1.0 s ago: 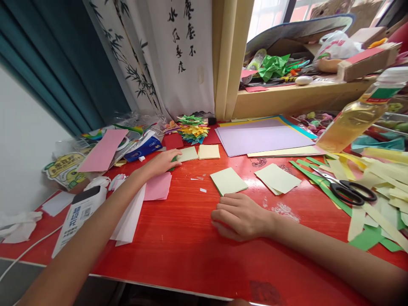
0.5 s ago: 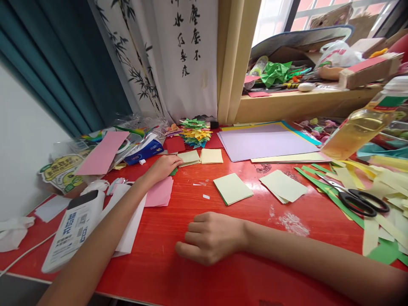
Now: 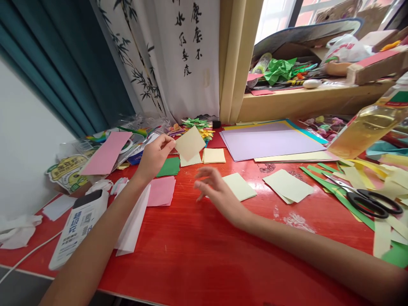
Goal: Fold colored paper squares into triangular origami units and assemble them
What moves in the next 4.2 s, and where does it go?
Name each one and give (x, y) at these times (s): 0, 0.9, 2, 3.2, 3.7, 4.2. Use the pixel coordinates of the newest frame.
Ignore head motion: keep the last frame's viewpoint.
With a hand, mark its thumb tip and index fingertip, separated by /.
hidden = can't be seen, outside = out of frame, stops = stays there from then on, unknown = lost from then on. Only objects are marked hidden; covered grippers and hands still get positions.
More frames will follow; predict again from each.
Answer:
pale yellow paper squares: (190, 143) (217, 171) (216, 175) (219, 180) stops
left hand: (175, 142)/(177, 145) (211, 170)/(216, 164) (221, 197)/(222, 163) (219, 186)/(220, 185) (219, 188)/(222, 182) (208, 184)/(228, 178)
right hand: (200, 180)/(199, 173) (225, 172)/(220, 172) (224, 174)/(214, 166) (228, 166)/(211, 172) (228, 165)/(210, 174) (228, 166)/(212, 168)

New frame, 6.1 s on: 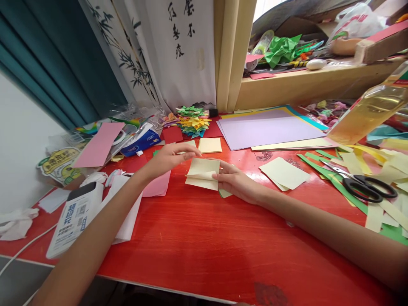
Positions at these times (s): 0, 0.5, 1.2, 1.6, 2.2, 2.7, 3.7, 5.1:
pale yellow paper squares: (203, 173) (202, 182) (202, 173) (207, 173) stops
left hand: (196, 154)/(202, 157) (187, 154)/(189, 150) (185, 150)/(192, 145) (192, 172)/(196, 174) (172, 162)/(176, 159) (172, 164)/(176, 159) (174, 164)/(174, 158) (171, 159)/(174, 159)
right hand: (212, 174)/(205, 160) (212, 175)/(214, 178) (214, 170)/(207, 167) (214, 169)/(207, 168) (218, 166)/(211, 162) (218, 167)/(210, 161) (217, 168)/(209, 162) (217, 168)/(209, 166)

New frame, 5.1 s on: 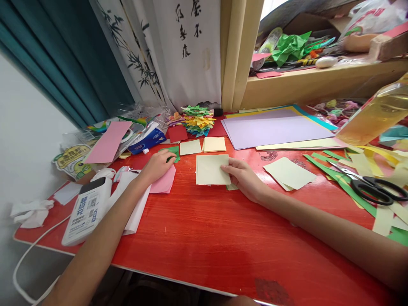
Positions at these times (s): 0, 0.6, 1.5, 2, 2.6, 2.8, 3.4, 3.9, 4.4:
left hand: (176, 157)/(178, 157) (176, 161)/(179, 156) (170, 156)/(176, 154) (175, 158)/(177, 154) (174, 159)/(176, 156) (175, 160)/(180, 155) (186, 151)/(188, 152) (208, 181)/(212, 182) (174, 163)/(177, 155)
right hand: (221, 166)/(213, 164) (221, 167)/(213, 164) (220, 167)/(213, 164) (220, 168)/(213, 164) (220, 168)/(213, 164) (220, 167)/(212, 163) (218, 169)/(211, 166) (223, 157)/(211, 163) (220, 172)/(213, 165)

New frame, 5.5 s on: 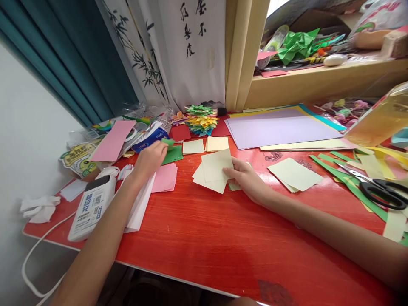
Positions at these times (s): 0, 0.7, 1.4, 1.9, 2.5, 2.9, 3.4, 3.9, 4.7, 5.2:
pale yellow paper squares: (214, 171) (217, 175) (212, 174) (211, 169) (206, 168) (211, 172) (211, 173) (207, 168) (205, 167) (197, 179)
green paper squares: (169, 147) (213, 168) (220, 171) (226, 163) (224, 166) (230, 166) (230, 166) (229, 163) (227, 164) (219, 172)
left hand: (167, 148)/(169, 148) (204, 158)/(200, 151) (208, 158)/(217, 166) (204, 163)/(205, 151) (204, 161)/(204, 162) (207, 162)/(213, 161) (209, 166)/(213, 155) (204, 160)/(208, 150) (186, 146)/(200, 148) (193, 148)/(194, 149)
right hand: (223, 169)/(217, 162) (221, 165)/(215, 161) (224, 164)/(217, 160) (232, 156)/(224, 152) (229, 160)/(223, 158) (233, 158)/(227, 156) (232, 158)/(225, 156) (235, 157)/(227, 153) (234, 158)/(226, 152) (225, 167)/(214, 160)

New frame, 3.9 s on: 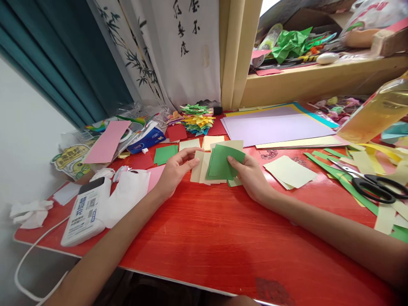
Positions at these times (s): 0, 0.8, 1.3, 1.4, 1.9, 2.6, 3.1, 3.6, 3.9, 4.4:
pale yellow paper squares: (203, 167) (201, 167) (193, 179) (188, 184) (183, 195) (183, 194) (181, 189) (193, 222) (193, 222) (218, 236)
green paper squares: (224, 162) (223, 163) (214, 172) (209, 178) (202, 190) (202, 190) (203, 186) (214, 206) (214, 206) (233, 236)
single pale yellow paper square: (189, 145) (189, 145) (189, 145) (189, 145) (189, 145) (189, 145) (187, 138) (200, 174) (201, 183) (218, 161)
left hand: (199, 159)/(203, 150) (180, 146)/(196, 148) (189, 148)/(190, 148) (189, 152)/(191, 145) (179, 151)/(182, 145) (187, 153)/(190, 149) (181, 135)/(184, 137) (193, 166)/(197, 170) (188, 179)/(188, 170) (227, 234)/(207, 228)
right hand: (231, 156)/(223, 152) (230, 157)/(222, 151) (221, 166)/(210, 159) (217, 174)/(203, 167) (213, 189)/(198, 178) (213, 190)/(196, 184) (212, 183)/(201, 181) (211, 183)/(211, 153) (212, 185)/(209, 181) (225, 166)/(223, 165)

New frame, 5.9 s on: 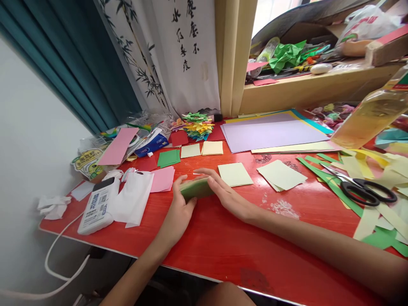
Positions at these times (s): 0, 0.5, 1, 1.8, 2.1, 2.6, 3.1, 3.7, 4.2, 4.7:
left hand: (195, 194)/(187, 177) (195, 193)/(193, 187) (189, 174)/(187, 177) (162, 157)/(171, 150) (175, 163)/(176, 156) (175, 163)/(176, 159) (172, 161)/(170, 162) (166, 157)/(174, 149) (176, 162)/(172, 155) (172, 163)/(172, 159)
right hand: (209, 178)/(195, 172) (205, 181)/(197, 182) (211, 185)/(208, 171) (196, 221)/(171, 208) (193, 224)/(173, 205) (194, 224)/(175, 205) (193, 224)/(176, 206) unknown

